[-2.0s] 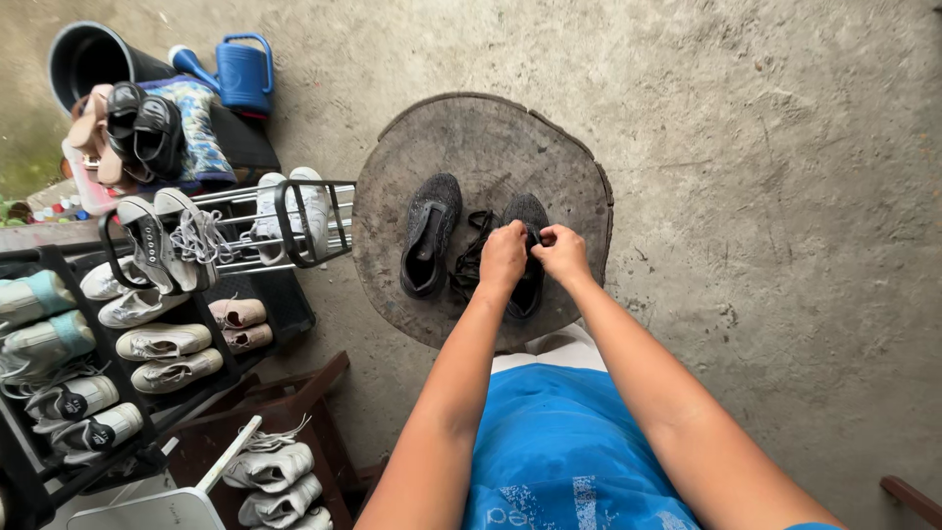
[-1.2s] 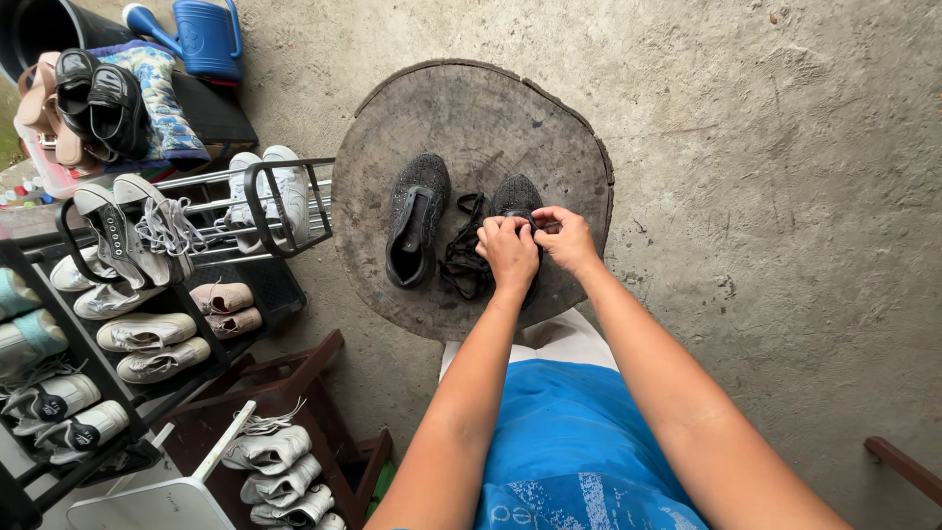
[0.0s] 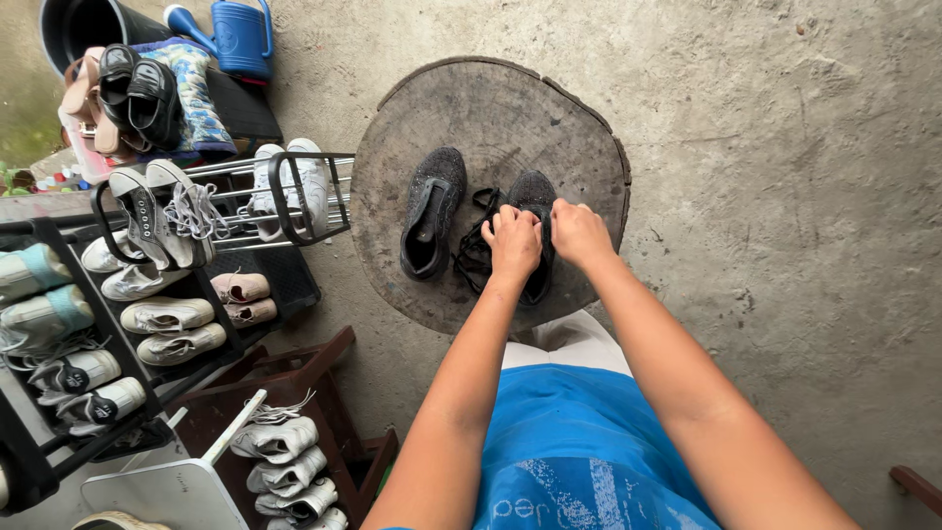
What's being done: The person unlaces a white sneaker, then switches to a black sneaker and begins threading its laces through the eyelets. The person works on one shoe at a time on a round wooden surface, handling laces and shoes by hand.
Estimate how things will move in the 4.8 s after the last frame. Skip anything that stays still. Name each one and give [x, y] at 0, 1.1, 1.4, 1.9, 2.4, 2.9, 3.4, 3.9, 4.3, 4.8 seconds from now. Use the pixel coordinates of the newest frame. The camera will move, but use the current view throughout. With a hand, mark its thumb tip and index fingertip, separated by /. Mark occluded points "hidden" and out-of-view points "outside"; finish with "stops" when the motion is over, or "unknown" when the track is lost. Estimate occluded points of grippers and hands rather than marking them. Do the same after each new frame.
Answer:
black knit sneaker: [533, 236] [533, 241] [537, 256] [537, 256] [537, 256] [537, 256] [538, 240] stops
black shoelace: [546, 221] [523, 227] [553, 221] [559, 212] [545, 245] [561, 211] [547, 223] [535, 221] [534, 219] [529, 216]
left hand: [540, 227]/[534, 224] [511, 233]/[491, 255] [560, 221]/[549, 224] [504, 214]/[521, 212] [529, 235]/[528, 231] [560, 223]/[558, 225] [541, 233]/[520, 214] [530, 222]/[523, 214] stops
right hand: [552, 217]/[559, 217] [537, 237]/[542, 216] [549, 219]/[542, 194] [615, 209]/[608, 217] [554, 263]/[544, 244] [564, 212]/[546, 216] [550, 219]/[552, 218] [540, 221]/[544, 219] [541, 217]/[539, 216] [535, 214]/[530, 213]

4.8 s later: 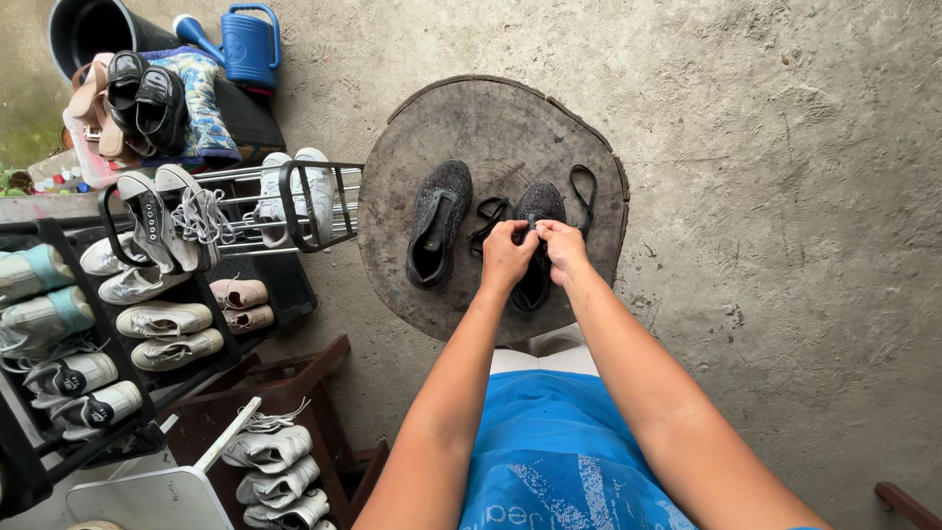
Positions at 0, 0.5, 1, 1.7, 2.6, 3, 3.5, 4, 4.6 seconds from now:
black knit sneaker: [536, 249] [535, 251] [526, 269] [505, 288] [524, 287] [530, 295] [505, 382] [505, 382] [523, 284]
black shoelace: [531, 225] [527, 231] [493, 245] [524, 279] [526, 268] [520, 271] [553, 319] [531, 361] [529, 258]
left hand: [532, 229]/[524, 222] [521, 229]/[515, 225] [421, 167]/[429, 168] [507, 293]/[476, 278] [515, 273]/[506, 266] [495, 228]/[490, 230] [523, 259]/[537, 231] [529, 248]/[537, 221] [516, 262]/[505, 256]
right hand: [537, 225]/[532, 223] [530, 235]/[536, 229] [522, 266]/[554, 241] [570, 275]/[563, 280] [530, 291]/[547, 286] [533, 288]/[546, 287] [581, 276]/[591, 249] [619, 270]/[615, 282] [546, 267]/[533, 255]

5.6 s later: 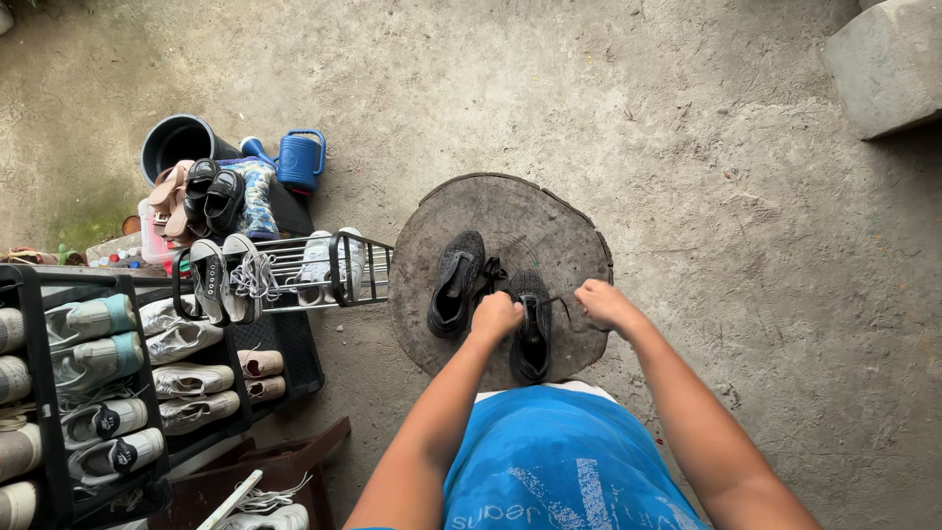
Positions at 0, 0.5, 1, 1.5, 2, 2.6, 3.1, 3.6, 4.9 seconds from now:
black shoelace: [556, 302] [571, 314] [551, 302] [549, 297] [550, 282] [548, 295] stops
left hand: [518, 305]/[508, 308] [515, 236]/[515, 221] [552, 207]/[552, 199] [526, 199]/[528, 196] [525, 289]/[527, 279] [517, 297]/[512, 297] [518, 298]/[515, 299] [527, 290]/[519, 289] [533, 304]/[521, 284]
right hand: [579, 292]/[582, 302] [638, 229]/[620, 230] [591, 189]/[599, 180] [570, 192]/[574, 189] [563, 292]/[552, 284] [558, 298]/[562, 296] [555, 302]/[558, 300] stops

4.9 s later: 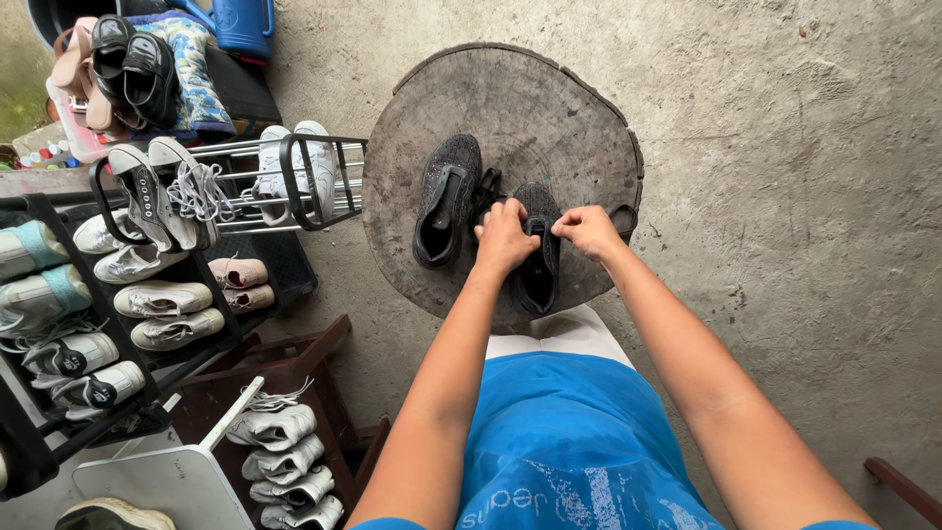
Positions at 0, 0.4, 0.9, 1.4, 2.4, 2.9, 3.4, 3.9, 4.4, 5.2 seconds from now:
black knit sneaker: [536, 247] [535, 247] [533, 251] [526, 259] [526, 259] [526, 259] [526, 259] [541, 267] [546, 263] [540, 268]
black shoelace: [548, 230] [544, 225] [543, 229] [551, 230] [540, 376] [510, 398] [546, 347] [537, 240] [545, 246] [545, 239]
left hand: [534, 241]/[520, 216] [523, 230]/[519, 231] [519, 222]/[508, 230] [502, 215]/[514, 207] [491, 264]/[499, 243] [495, 274]/[498, 255] [456, 214]/[467, 209] [528, 240]/[524, 239] [532, 249]/[524, 241] [520, 245]/[504, 239]
right hand: [555, 232]/[557, 232] [559, 232]/[559, 230] [552, 234]/[555, 230] [572, 220]/[564, 221] [634, 285]/[621, 279] [529, 278]/[530, 262] [633, 163]/[629, 121] [544, 244]/[539, 234] [540, 256]/[536, 243] [552, 235]/[548, 226]

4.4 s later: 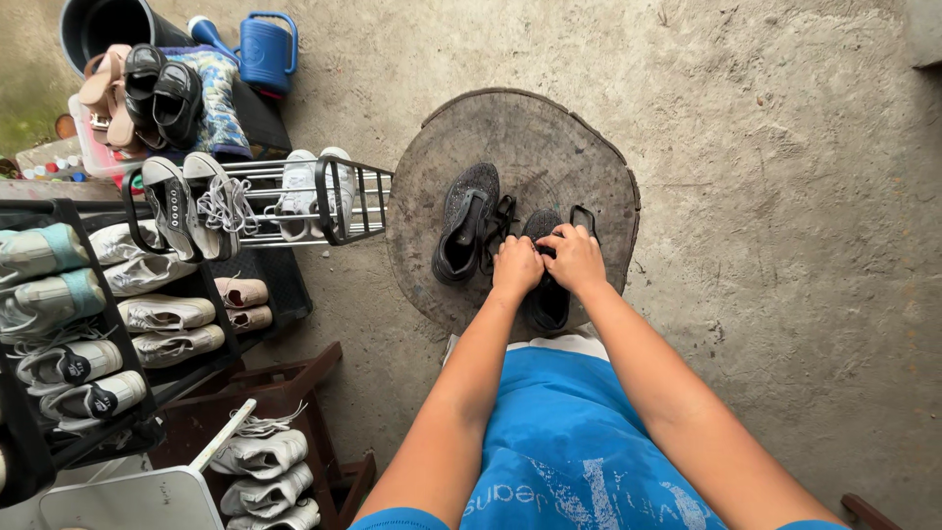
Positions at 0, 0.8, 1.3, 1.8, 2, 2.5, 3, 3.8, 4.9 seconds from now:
black knit sneaker: [546, 271] [543, 271] [545, 297] [545, 297] [545, 297] [545, 297] [551, 262] [546, 257] [554, 255]
black shoelace: [548, 250] [548, 242] [595, 273] [602, 324] [597, 320] [565, 250] [559, 248] [557, 243] [582, 245]
left hand: [535, 254]/[527, 248] [526, 248]/[511, 242] [572, 189]/[580, 186] [627, 199]/[627, 187] [596, 196]/[606, 191] [550, 226]/[546, 219] [551, 242]/[546, 239] [556, 250]/[551, 247] [543, 247]/[542, 247]
right hand: [544, 258]/[540, 245] [556, 239]/[551, 231] [661, 190]/[662, 180] [652, 198]/[665, 194] [672, 172]/[666, 172] [589, 236]/[589, 230] [556, 253]/[563, 244] [561, 246]/[560, 245] [647, 253]/[648, 245]

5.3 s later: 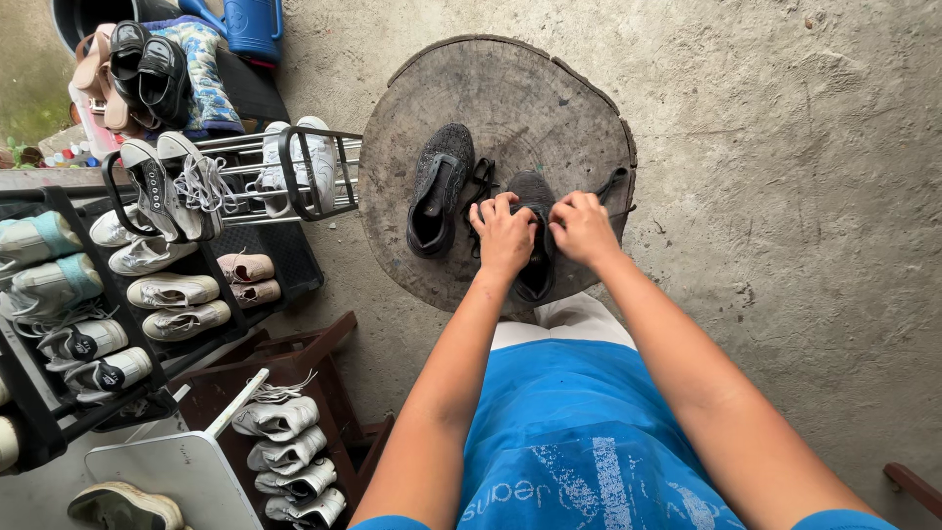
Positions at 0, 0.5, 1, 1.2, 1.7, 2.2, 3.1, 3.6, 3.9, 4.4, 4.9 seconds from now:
black knit sneaker: [533, 236] [535, 233] [520, 242] [518, 245] [520, 244] [520, 242] [519, 243] [520, 247] [522, 248] [524, 247] [513, 260]
black shoelace: [552, 218] [548, 218] [538, 228] [543, 229] [538, 230] [541, 226] [544, 225] [534, 228] [540, 226] [554, 245] [572, 242]
left hand: [534, 228]/[532, 222] [524, 237]/[513, 194] [520, 238]/[509, 214] [520, 237]/[520, 223] [517, 233]/[512, 224] [514, 236]/[511, 224] [523, 245]/[504, 214] [520, 245]/[500, 231] [521, 245]/[503, 233] [525, 246]/[507, 230] [557, 265]/[562, 254]
right hand: [554, 227]/[556, 221] [557, 231]/[560, 216] [553, 227]/[557, 228] [558, 227]/[558, 228] [535, 226]/[539, 239] [547, 234]/[548, 232] [550, 236]/[555, 232] [541, 235]/[544, 229] [545, 230]/[548, 218] [608, 254]/[578, 257] [623, 233]/[595, 229]

